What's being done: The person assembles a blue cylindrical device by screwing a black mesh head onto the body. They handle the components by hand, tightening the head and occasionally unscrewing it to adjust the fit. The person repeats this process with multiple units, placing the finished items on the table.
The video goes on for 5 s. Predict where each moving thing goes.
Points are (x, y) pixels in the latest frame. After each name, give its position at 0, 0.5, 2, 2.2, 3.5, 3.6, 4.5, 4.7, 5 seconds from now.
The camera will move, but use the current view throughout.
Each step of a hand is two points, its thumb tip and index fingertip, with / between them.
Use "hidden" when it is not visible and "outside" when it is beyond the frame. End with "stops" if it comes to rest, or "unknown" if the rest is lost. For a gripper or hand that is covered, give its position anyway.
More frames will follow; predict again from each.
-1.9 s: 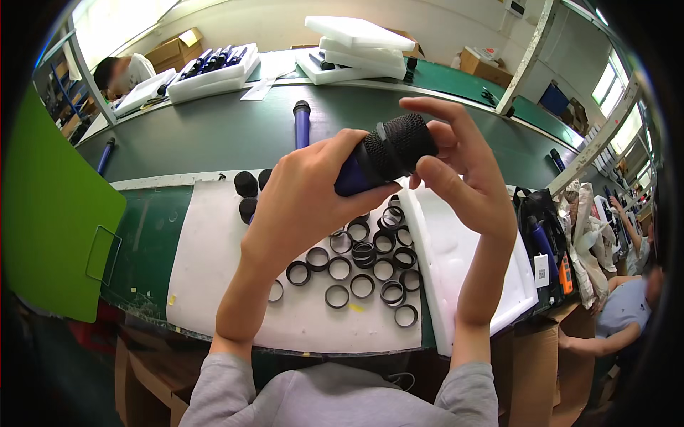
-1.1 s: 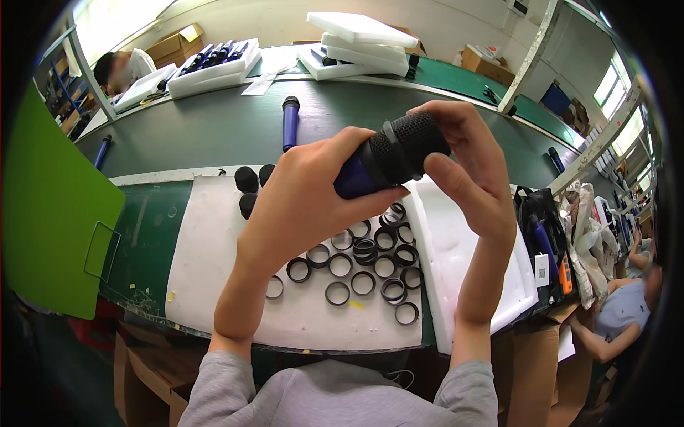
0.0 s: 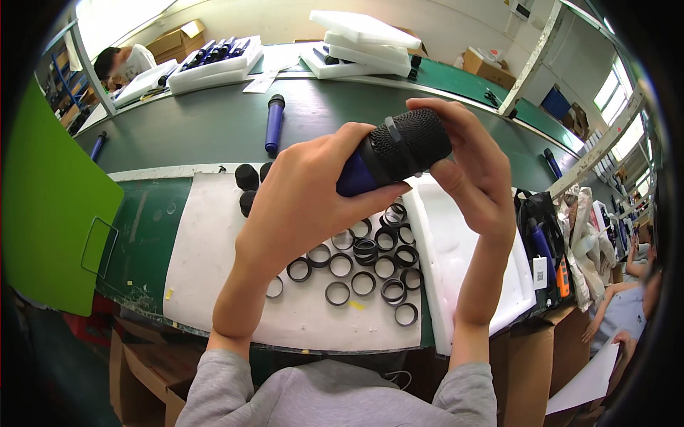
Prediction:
blue microphone body: (354, 176) (354, 175) (353, 170) (360, 173) (363, 179) (363, 179) (368, 182) (359, 179) (366, 182)
black mesh microphone head: (413, 142) (411, 142) (397, 137) (410, 141) (413, 149) (414, 149) (410, 156) (416, 153) (408, 152)
left hand: (392, 192)/(373, 141) (388, 192)/(372, 140) (380, 180)/(362, 132) (387, 184)/(370, 136) (391, 192)/(375, 147) (391, 193)/(375, 148) (391, 193)/(377, 153) (397, 198)/(377, 158) (391, 193)/(373, 156)
right hand: (427, 172)/(419, 101) (423, 166)/(418, 101) (400, 143)/(406, 115) (429, 153)/(418, 98) (427, 159)/(415, 122) (433, 159)/(417, 119) (412, 139)/(410, 128) (436, 152)/(418, 137) (407, 140)/(413, 132)

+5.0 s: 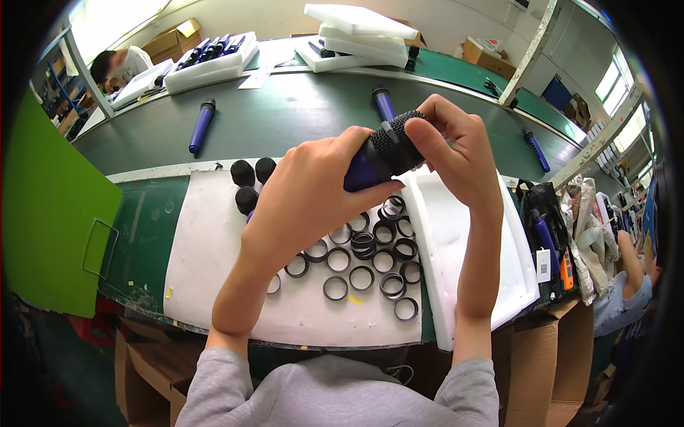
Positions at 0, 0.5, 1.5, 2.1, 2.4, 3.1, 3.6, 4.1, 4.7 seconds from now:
right hand: (398, 129)/(407, 121) (424, 139)/(406, 105) (398, 124)/(392, 119) (405, 113)/(401, 126) (417, 117)/(401, 118) (416, 149)/(400, 109) (399, 189)/(392, 125) (396, 185)/(389, 123) (387, 176)/(384, 129)

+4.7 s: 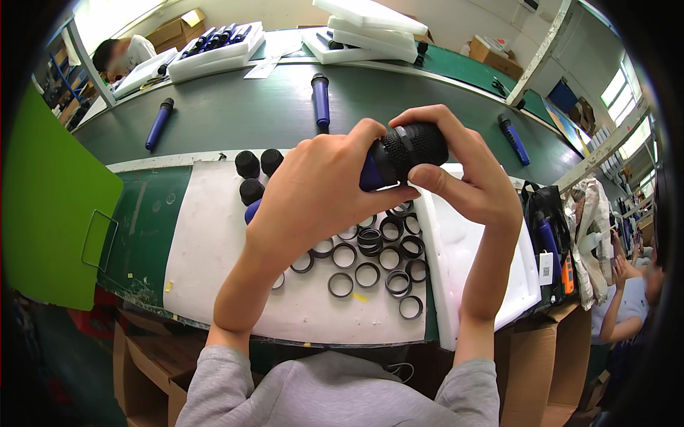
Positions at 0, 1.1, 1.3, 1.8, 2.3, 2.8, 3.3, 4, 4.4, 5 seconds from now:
blue microphone body: (370, 174) (372, 175) (373, 177) (377, 179) (378, 179) stops
black mesh microphone head: (415, 148) (417, 151) (415, 154) (421, 154) (423, 157) (425, 158) (426, 156) (426, 152) (427, 154) (426, 159)
left hand: (400, 191)/(371, 149) (393, 192)/(372, 155) (394, 194)/(372, 156) (401, 195)/(377, 157) (399, 197)/(378, 159) (402, 197)/(382, 154) (402, 199)/(382, 156) stops
right hand: (404, 174)/(401, 125) (408, 191)/(408, 132) (405, 176)/(413, 152) (411, 183)/(411, 131) (409, 197)/(407, 130) (410, 196)/(406, 129) (414, 193)/(411, 128) (410, 181)/(410, 144) (408, 193)/(406, 133) (408, 189)/(407, 153)

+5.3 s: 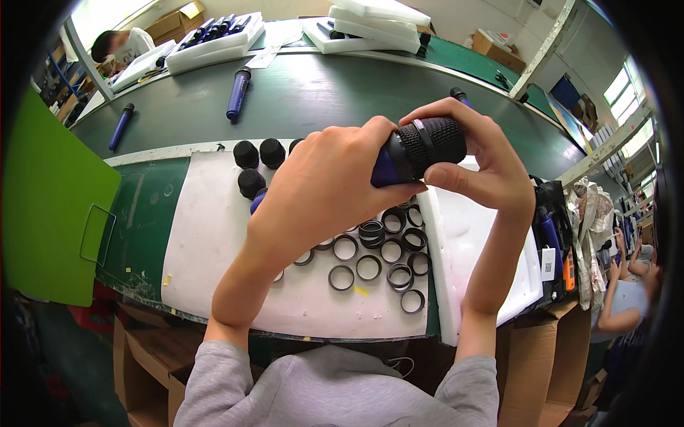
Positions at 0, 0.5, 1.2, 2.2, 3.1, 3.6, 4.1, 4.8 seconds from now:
blue microphone body: (383, 170) (376, 164) (372, 169) (365, 166) (367, 180) (371, 178) (370, 170) (373, 172)
black mesh microphone head: (432, 144) (425, 137) (422, 133) (410, 131) (414, 159) (415, 152) (410, 138) (415, 138)
left hand: (407, 189)/(383, 147) (397, 180)/(374, 146) (401, 188)/(373, 147) (381, 177)/(368, 134) (386, 193)/(382, 145) (388, 191)/(384, 138) (390, 179)/(369, 143) (391, 180)/(374, 143)
right hand: (417, 171)/(415, 132) (416, 172)/(407, 120) (421, 167)/(402, 100) (399, 169)/(395, 107) (415, 203)/(393, 130) (415, 212)/(398, 116) (401, 176)/(396, 117) (404, 173)/(406, 115)

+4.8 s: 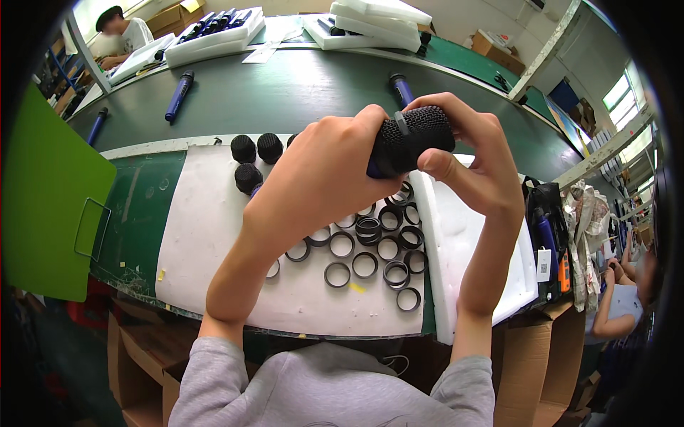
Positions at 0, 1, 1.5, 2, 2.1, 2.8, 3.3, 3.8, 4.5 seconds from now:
blue microphone body: (373, 169) (351, 140) (384, 149) (370, 144) (371, 145) (383, 151) (401, 152) (412, 190) (406, 164)
black mesh microphone head: (417, 136) (434, 128) (458, 134) (444, 123) (444, 124) (457, 125) (447, 126) (464, 158) (447, 129)
left hand: (391, 177)/(375, 139) (375, 176)/(361, 125) (402, 182)/(397, 117) (408, 175)/(397, 120) (409, 176)/(400, 117) (428, 184)/(413, 136) (448, 170)/(414, 136) (440, 219)/(431, 194) (432, 191)/(422, 170)
right hand: (405, 170)/(408, 112) (422, 187)/(428, 80) (450, 179)/(447, 83) (436, 147)/(433, 92) (439, 151)/(434, 87) (479, 139)/(442, 76) (450, 84)/(434, 62) (458, 116)/(443, 79) (437, 93)/(418, 70)

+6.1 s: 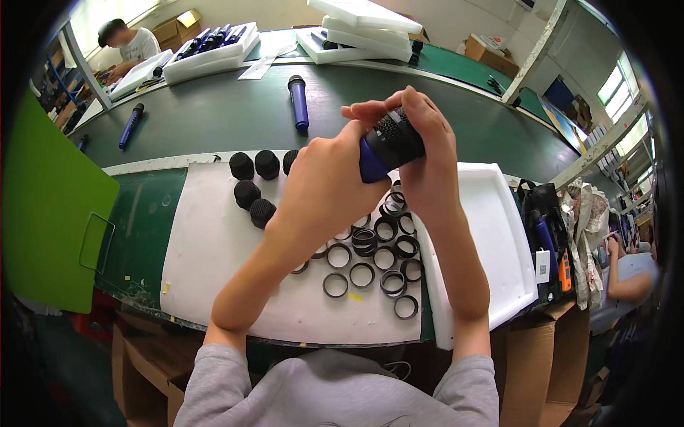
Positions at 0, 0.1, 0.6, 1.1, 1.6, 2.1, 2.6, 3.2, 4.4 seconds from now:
blue microphone body: (371, 163) (368, 165) (382, 170) (382, 173) (380, 168) (378, 163) (393, 180) (388, 175) (389, 174)
black mesh microphone head: (400, 136) (416, 134) (407, 146) (413, 147) (405, 142) (412, 131) (428, 154) (426, 150) (426, 148)
left hand: (379, 175)/(361, 147) (391, 192)/(377, 171) (388, 190)/(374, 171) (391, 194)/(381, 171) (381, 187)/(367, 162) (391, 180)/(375, 160) (409, 202)/(391, 188) (410, 195)/(393, 179) (400, 192)/(382, 170)
right hand: (408, 96)/(383, 95) (452, 98)/(392, 72) (414, 104)/(385, 83) (423, 105)/(393, 86) (417, 100)/(395, 100) (438, 88)/(397, 90) (436, 102)/(414, 84) (438, 105)/(418, 88) (442, 105)/(421, 89)

